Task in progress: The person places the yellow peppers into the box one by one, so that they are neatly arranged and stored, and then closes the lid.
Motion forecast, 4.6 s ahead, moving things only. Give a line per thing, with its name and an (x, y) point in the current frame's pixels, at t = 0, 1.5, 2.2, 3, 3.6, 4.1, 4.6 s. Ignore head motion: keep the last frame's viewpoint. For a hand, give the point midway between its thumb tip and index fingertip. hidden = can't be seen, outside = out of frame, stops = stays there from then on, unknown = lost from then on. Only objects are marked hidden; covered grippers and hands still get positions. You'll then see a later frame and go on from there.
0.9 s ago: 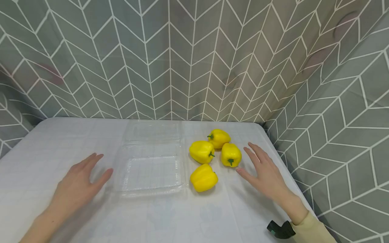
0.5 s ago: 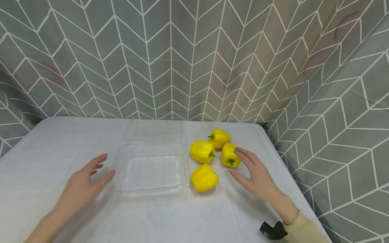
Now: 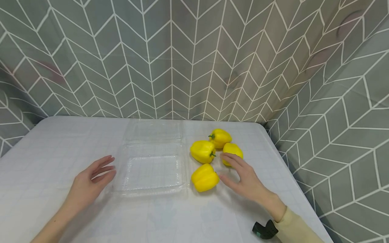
yellow bell pepper: (205, 178) (205, 178) (205, 178) (205, 178) (208, 172) (204, 166) (198, 161)
right hand: (220, 168) (206, 179) (205, 179) (206, 178) (209, 171) (205, 164) (200, 160)

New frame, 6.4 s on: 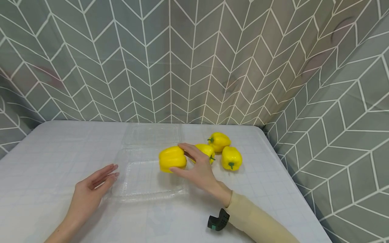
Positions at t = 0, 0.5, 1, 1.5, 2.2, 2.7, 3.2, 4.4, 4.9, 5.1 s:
yellow bell pepper: (173, 159) (169, 161) stops
right hand: (172, 158) (168, 160) (166, 162) (165, 165) (167, 163) (167, 162) (167, 162) (169, 161) (176, 160) (180, 159)

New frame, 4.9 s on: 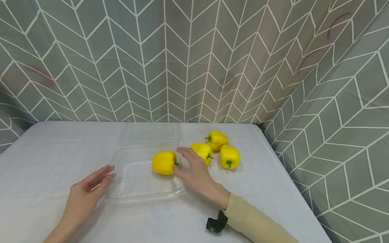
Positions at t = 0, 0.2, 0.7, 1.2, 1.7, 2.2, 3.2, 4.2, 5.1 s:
right hand: (173, 160) (177, 159) (191, 156) (204, 154) (215, 155) (223, 154) (228, 154) stops

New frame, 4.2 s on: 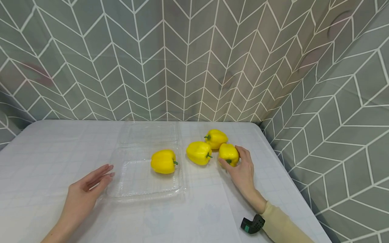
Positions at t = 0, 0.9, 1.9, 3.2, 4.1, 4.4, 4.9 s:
yellow bell pepper: (229, 155) (231, 154) (232, 152) (214, 150) (191, 156) (181, 158) (166, 162)
right hand: (227, 154) (229, 154) (231, 152) (213, 151) (190, 158) (181, 160) (166, 163)

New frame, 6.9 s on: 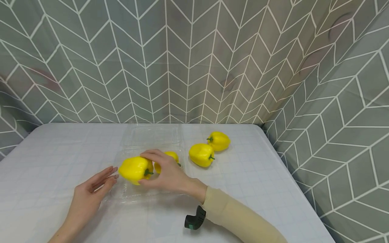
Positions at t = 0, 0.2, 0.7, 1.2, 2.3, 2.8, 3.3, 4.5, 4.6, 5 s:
right hand: (136, 171) (134, 172) (133, 175) (137, 171) (142, 165) (141, 166) (143, 164) (148, 161) (148, 161) (154, 160)

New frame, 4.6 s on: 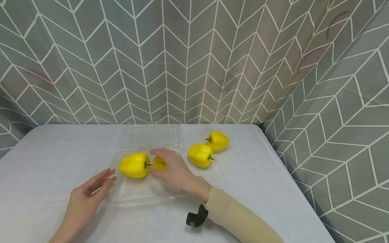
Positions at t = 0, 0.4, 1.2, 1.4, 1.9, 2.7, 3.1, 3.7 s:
right hand: (146, 162) (152, 161) (164, 159) (170, 158) (180, 156) (195, 154) (200, 153) (203, 153)

